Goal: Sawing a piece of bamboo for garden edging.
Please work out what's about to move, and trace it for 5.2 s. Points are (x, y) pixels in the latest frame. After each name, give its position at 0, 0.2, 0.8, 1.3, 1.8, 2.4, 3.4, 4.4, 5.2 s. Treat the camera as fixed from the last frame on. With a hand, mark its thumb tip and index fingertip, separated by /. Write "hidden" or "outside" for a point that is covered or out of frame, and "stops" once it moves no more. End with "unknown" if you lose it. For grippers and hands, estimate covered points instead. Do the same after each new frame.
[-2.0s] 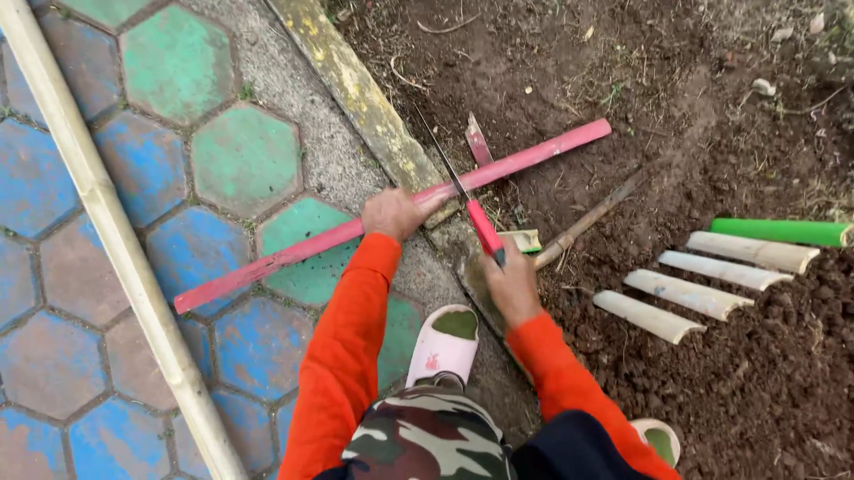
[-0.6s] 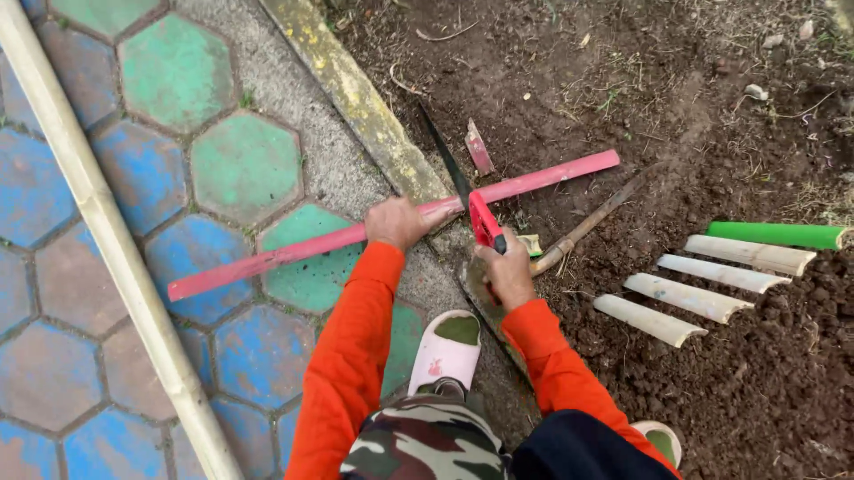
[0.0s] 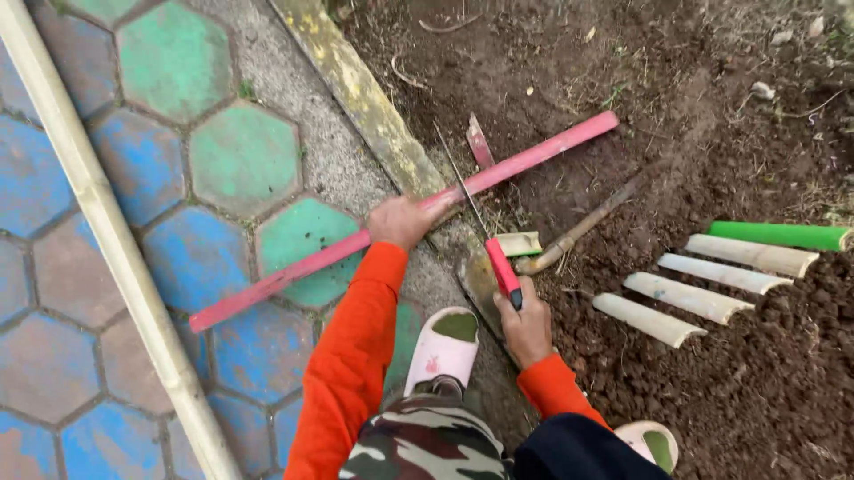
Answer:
long pink bamboo strip: (404, 221) (392, 229) (390, 230) (391, 235) (393, 224) (398, 231) (389, 228) stops
red-handled hand saw: (488, 237) (491, 254) (482, 236) (468, 214) (473, 213) (490, 246) (461, 198) (472, 216) (466, 210)
right hand: (498, 297)/(509, 291) (509, 308)/(518, 304) (504, 291)/(513, 278) (492, 273)/(503, 263) (496, 277)/(503, 260) (506, 290)/(512, 278) (487, 255)/(497, 247) (492, 271)/(502, 260) (485, 271)/(496, 259)

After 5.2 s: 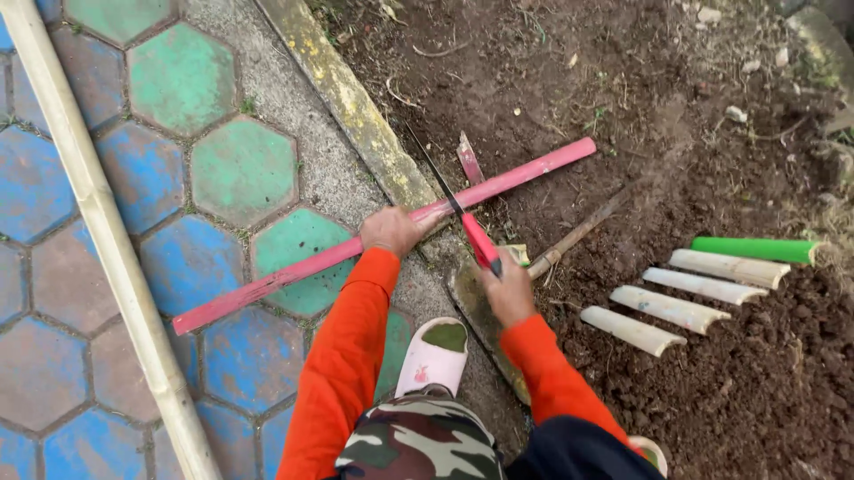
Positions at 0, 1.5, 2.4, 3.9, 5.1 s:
red-handled hand saw: (463, 215) (481, 236) (472, 224) (484, 245) (477, 235)
right hand: (482, 275)/(492, 264) (495, 291)/(506, 272) (490, 280)/(499, 271) (499, 293)/(506, 275) (495, 290)/(503, 276)

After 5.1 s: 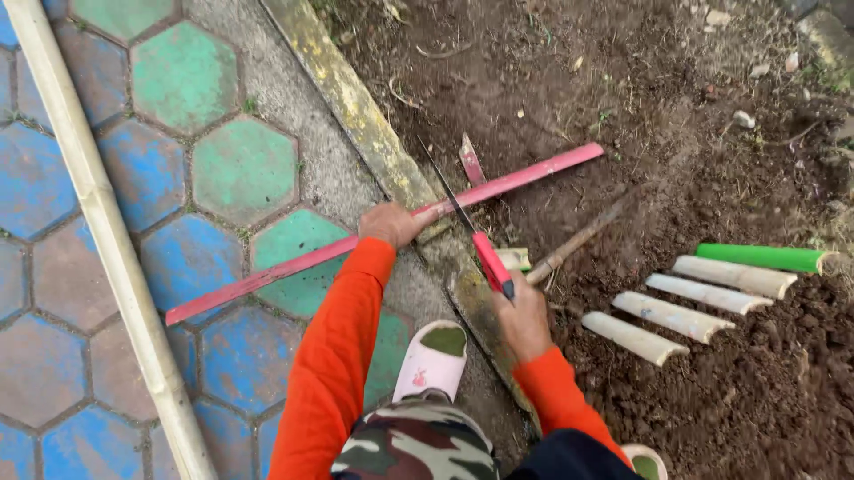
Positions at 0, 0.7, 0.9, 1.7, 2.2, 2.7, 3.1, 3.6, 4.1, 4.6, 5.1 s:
red-handled hand saw: (475, 233) (467, 215) (484, 241) (471, 211) (491, 256) (489, 257) (479, 230) (486, 252) (488, 252) (468, 213) (474, 214)
left hand: (445, 206)/(398, 224) (445, 203)/(401, 219) (447, 203)/(401, 223) (449, 209)/(403, 222) (449, 208)/(402, 226) (451, 210)/(403, 228) (450, 210)/(403, 224) (451, 210)/(402, 221) (453, 212)/(403, 222) (448, 214)/(401, 223) (447, 223)/(402, 224)
right hand: (492, 288)/(500, 274) (489, 270)/(499, 258) (498, 290)/(505, 275) (481, 273)/(491, 263) (508, 317)/(518, 311) (510, 318)/(519, 310) (498, 298)/(509, 288) (506, 304)/(511, 288) (494, 296)/(505, 279) (477, 279)/(487, 269) (482, 270)/(492, 264)

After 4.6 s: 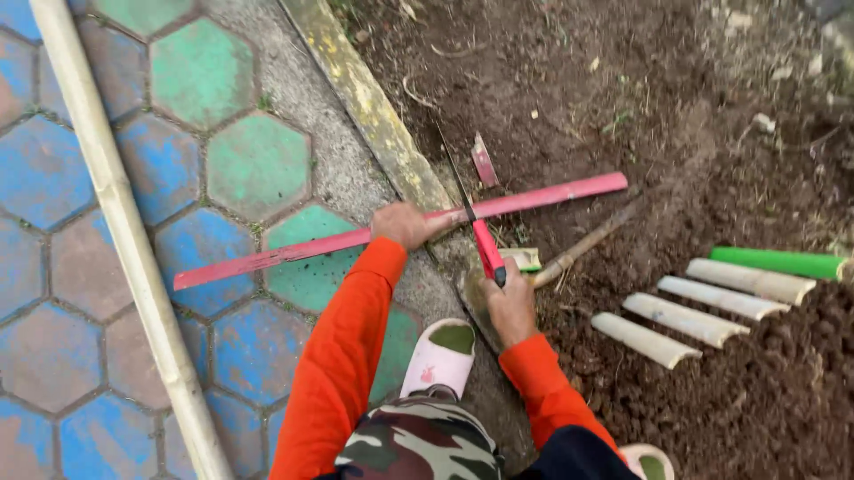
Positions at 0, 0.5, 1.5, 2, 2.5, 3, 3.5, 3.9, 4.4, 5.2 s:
red-handled hand saw: (475, 221) (481, 222) (490, 251) (491, 253) (487, 243) (483, 240) (485, 238) (486, 256) (481, 237) (482, 232)
left hand: (456, 222)/(409, 229) (454, 231)/(410, 230) (442, 208)/(403, 224) stops
right hand: (482, 286)/(493, 277) (488, 278)/(498, 272) (498, 304)/(508, 292) (500, 309)/(515, 297) (504, 303)/(516, 282) (500, 297)/(513, 285) (501, 295)/(510, 290) (503, 310)/(516, 294) (494, 291)/(508, 286) (497, 289)/(507, 282)

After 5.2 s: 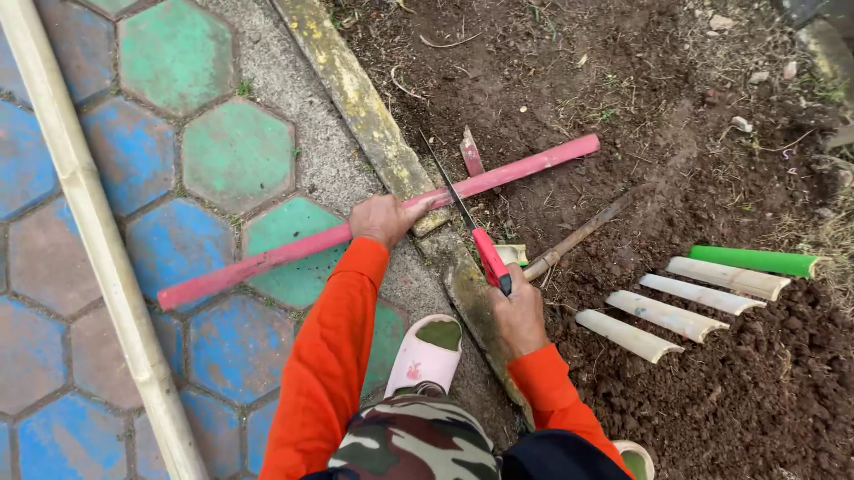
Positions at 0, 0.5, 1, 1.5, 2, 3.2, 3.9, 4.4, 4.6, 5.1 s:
long pink bamboo strip: (380, 221) (383, 218) (383, 220) (378, 218) (382, 230) (381, 217) (335, 254) (163, 378) (260, 413) (372, 468)
red-handled hand saw: (476, 229) (486, 237) (463, 219) (472, 225) (474, 241) (468, 215) (554, 255) (571, 290) (593, 418) (593, 418)
left hand: (433, 202)/(394, 217) (429, 198)/(390, 214) (432, 205)/(391, 218) (432, 204)/(391, 217) (433, 203)/(391, 216) (432, 202)/(391, 217) (405, 230)/(355, 234) (341, 295)/(266, 297) (344, 405)/(257, 395) outside/(245, 462)
right hand: (491, 288)/(501, 281) (504, 303)/(513, 287) (478, 275)/(489, 267) (485, 284)/(494, 279) (484, 287)/(496, 272) (487, 277)/(496, 270) (546, 323)/(572, 299) (548, 297)/(582, 245) (555, 302)/(570, 266) (623, 471)/(660, 457)

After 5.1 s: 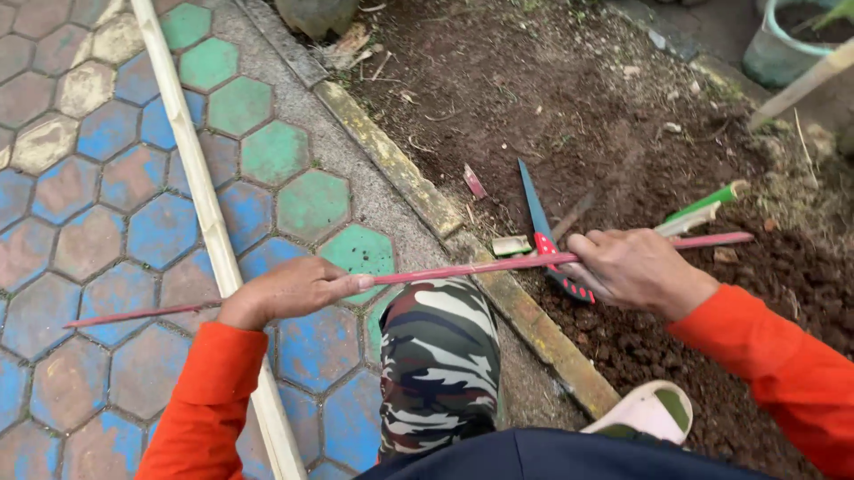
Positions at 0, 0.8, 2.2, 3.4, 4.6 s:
long pink bamboo strip: (411, 277) (439, 267) (434, 277) (417, 274) (257, 337)
left hand: (368, 283)/(335, 302) (381, 273)/(327, 292) (382, 285)/(341, 310) (377, 282)/(346, 268) (340, 276)/(317, 296)
right hand: (571, 268)/(594, 256) (579, 277)/(612, 271) (577, 285)/(606, 287) (585, 287)/(602, 276) (613, 285)/(625, 291)

